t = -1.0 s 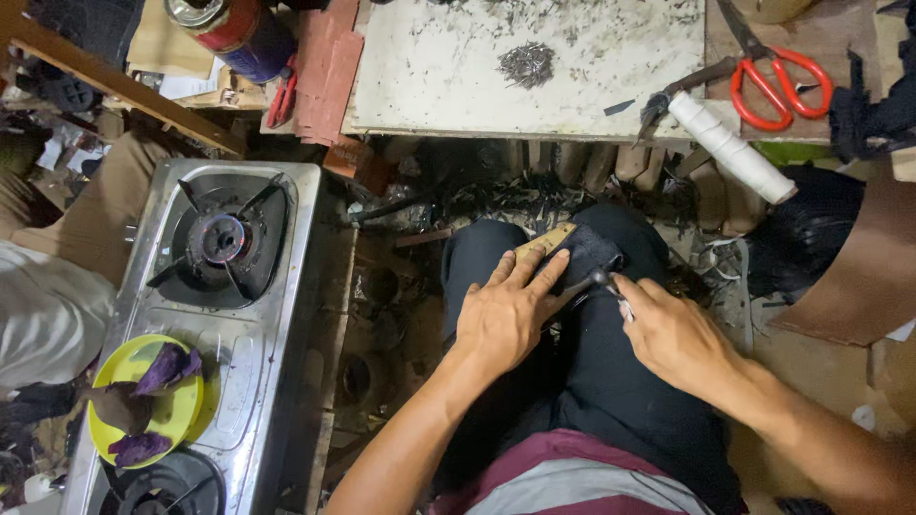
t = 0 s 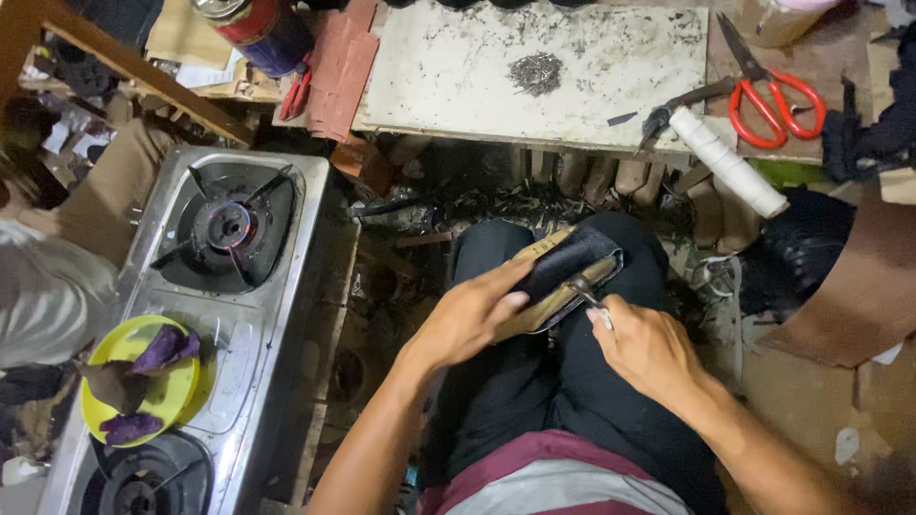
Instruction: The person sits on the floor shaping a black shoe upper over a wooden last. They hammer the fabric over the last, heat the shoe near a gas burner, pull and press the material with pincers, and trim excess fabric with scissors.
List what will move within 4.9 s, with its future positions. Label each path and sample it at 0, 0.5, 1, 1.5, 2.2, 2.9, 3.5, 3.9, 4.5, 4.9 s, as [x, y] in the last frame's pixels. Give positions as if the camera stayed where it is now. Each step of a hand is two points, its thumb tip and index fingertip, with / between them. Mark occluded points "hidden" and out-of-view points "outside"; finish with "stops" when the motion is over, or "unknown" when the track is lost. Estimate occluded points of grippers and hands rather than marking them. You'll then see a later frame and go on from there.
black shoe upper on wooden last: [555, 279] [539, 277] [545, 271] [575, 268] [555, 265] [564, 272] [576, 274] [579, 263] [585, 270] [588, 265]
metal pincers with white-wrapped handles: [594, 300] [554, 317] [559, 356] [557, 380] [576, 347] [566, 327] [591, 332] [598, 313] [607, 314] [648, 316]
left hand: [523, 300]/[530, 261] [499, 334]/[487, 273] [504, 333]/[492, 271] [588, 277]/[598, 214] [505, 319]/[505, 279] [512, 327]/[518, 280] [540, 315]/[548, 269] [560, 291]/[566, 247] [569, 297]/[575, 255] [574, 284]/[578, 235]
right hand: [592, 312]/[612, 322] [560, 338]/[575, 341] [539, 352]/[550, 339] [564, 395]/[576, 392] [582, 371]/[574, 358] [577, 358]/[575, 309] [598, 349]/[592, 339] [601, 339]/[598, 297] [616, 339]/[616, 316] [638, 332]/[638, 314]

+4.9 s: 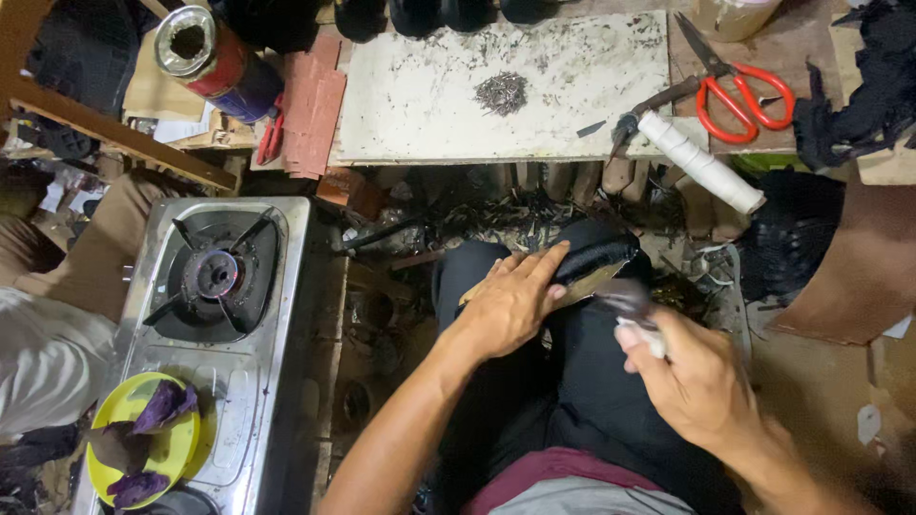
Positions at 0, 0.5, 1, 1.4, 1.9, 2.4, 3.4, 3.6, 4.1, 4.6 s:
black shoe upper on wooden last: [572, 270] [570, 258] [544, 272] [556, 282] [542, 270] [545, 269] [578, 389] [591, 399] [586, 400] [577, 395]
metal pincers with white-wrapped handles: [635, 318] [598, 285] [549, 358] [547, 353] [522, 326] [573, 336] [625, 379] [648, 360] [632, 364] [605, 364]
left hand: [561, 292]/[559, 242] [544, 293]/[540, 242] [483, 326]/[479, 288] [495, 349]/[499, 308] [477, 328]/[480, 292] [481, 325]/[481, 291] [546, 304]/[568, 309] [566, 308]/[587, 315] [567, 310]/[584, 321] [543, 301]/[565, 315]
right hand: [627, 336]/[625, 317] [593, 300]/[613, 304] [549, 365]/[541, 373] [561, 376]/[549, 350] [527, 343]/[531, 327] [553, 333]/[557, 310] [629, 388]/[623, 402] [650, 385]/[652, 395] [640, 391]/[655, 383] [603, 379]/[612, 380]

